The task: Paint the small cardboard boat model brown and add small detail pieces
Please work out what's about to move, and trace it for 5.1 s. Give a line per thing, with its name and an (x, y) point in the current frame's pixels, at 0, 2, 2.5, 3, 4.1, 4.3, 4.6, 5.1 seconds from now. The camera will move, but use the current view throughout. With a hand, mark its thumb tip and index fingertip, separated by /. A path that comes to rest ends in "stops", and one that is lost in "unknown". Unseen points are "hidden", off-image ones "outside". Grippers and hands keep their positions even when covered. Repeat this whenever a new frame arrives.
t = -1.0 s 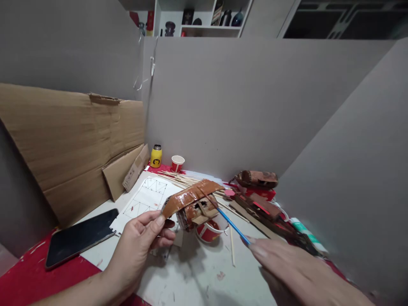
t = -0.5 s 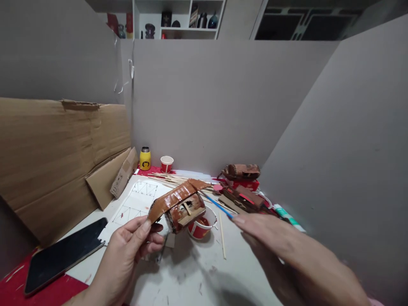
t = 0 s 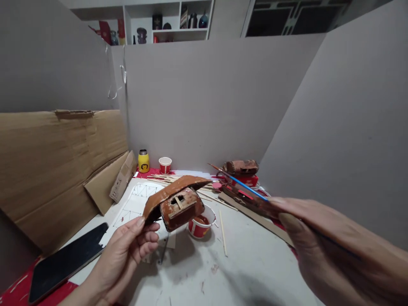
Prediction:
brown cardboard boat model: (177, 202) (147, 237) (119, 254) (108, 219) (112, 204) (134, 204) (161, 224) (173, 233)
blue paintbrush: (258, 195) hidden hidden hidden hidden hidden hidden (293, 219)
left hand: (147, 221)/(151, 222) (108, 261)/(109, 259) outside (68, 281)/(66, 274) (56, 295)/(78, 263) (97, 265)/(98, 250) (121, 275)/(127, 258) (131, 278)/(140, 262)

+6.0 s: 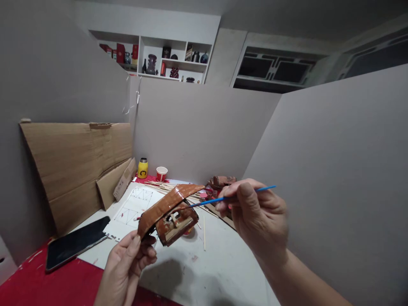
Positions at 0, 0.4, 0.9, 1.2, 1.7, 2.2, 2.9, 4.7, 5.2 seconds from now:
blue paintbrush: (226, 198) (228, 205) (239, 206) (240, 210) (236, 213) (246, 216) (241, 209) (237, 221) (249, 230)
right hand: (242, 185)/(229, 196) (247, 195)/(233, 202) (261, 202)/(243, 206) (264, 207)/(246, 209) (261, 208)/(242, 211) (268, 210)/(251, 211) (267, 202)/(249, 207) (253, 225)/(240, 220) (263, 228)/(249, 227)

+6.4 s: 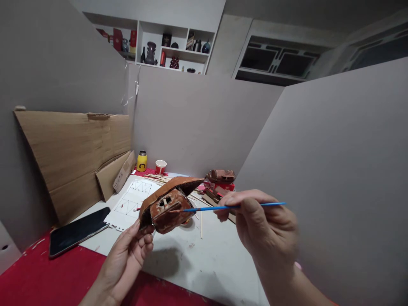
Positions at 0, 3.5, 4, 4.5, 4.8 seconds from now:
brown cardboard boat model: (168, 204) (163, 198) (163, 199) (160, 197) (157, 196)
blue paintbrush: (229, 207) (211, 238) (217, 224) (223, 210) (226, 202)
left hand: (142, 227)/(145, 218) (134, 225)/(139, 220) (136, 225)/(140, 219) (133, 224)/(138, 217) (130, 224)/(138, 214)
right hand: (243, 203)/(232, 205) (228, 246)/(219, 238) unknown

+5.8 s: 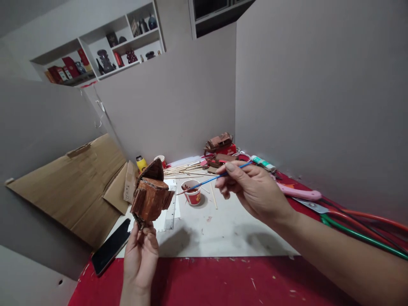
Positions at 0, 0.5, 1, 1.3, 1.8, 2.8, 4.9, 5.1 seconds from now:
brown cardboard boat model: (150, 194) (132, 201) (145, 220) (154, 214) (164, 220) (142, 204) hidden hidden
blue paintbrush: (214, 178) (253, 189) (252, 195) (266, 190) (271, 186) (276, 188) (293, 179) (318, 167)
left hand: (141, 225)/(139, 217) (123, 238)/(121, 227) (128, 256)/(127, 246) (135, 247)/(137, 235) (140, 244)/(142, 238) (112, 203)/(116, 197) unknown
right hand: (228, 163)/(218, 173) (271, 176)/(258, 184) (267, 186)/(255, 189) (280, 180)/(266, 185) (282, 177)/(271, 183) (286, 177)/(274, 183) (301, 177)/(286, 172) (339, 168)/(319, 163)

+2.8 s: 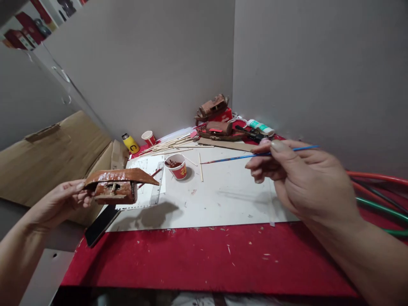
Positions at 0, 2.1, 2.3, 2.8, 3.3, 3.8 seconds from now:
brown cardboard boat model: (117, 186) hidden hidden hidden (144, 207) (149, 226)
blue paintbrush: (255, 156) (277, 142) (313, 120) (327, 103) (234, 131) (232, 146)
right hand: (268, 140)/(254, 150) (288, 137)/(270, 134) (343, 118)/(316, 115) (314, 112)/(301, 110) (233, 150)/(227, 140) (223, 150)/(222, 146)

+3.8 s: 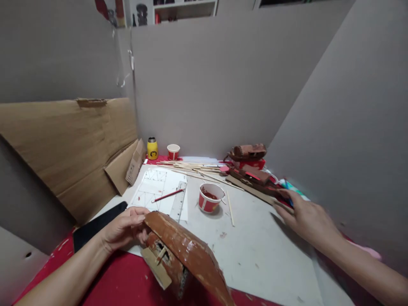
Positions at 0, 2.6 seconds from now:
brown cardboard boat model: (180, 259) (122, 293)
blue paintbrush: (288, 199) (196, 154)
small printed cardboard strip: (135, 162) (161, 144)
left hand: (146, 217)/(154, 221) (77, 293)/(82, 277)
right hand: (273, 198)/(274, 194) (181, 149)/(185, 148)

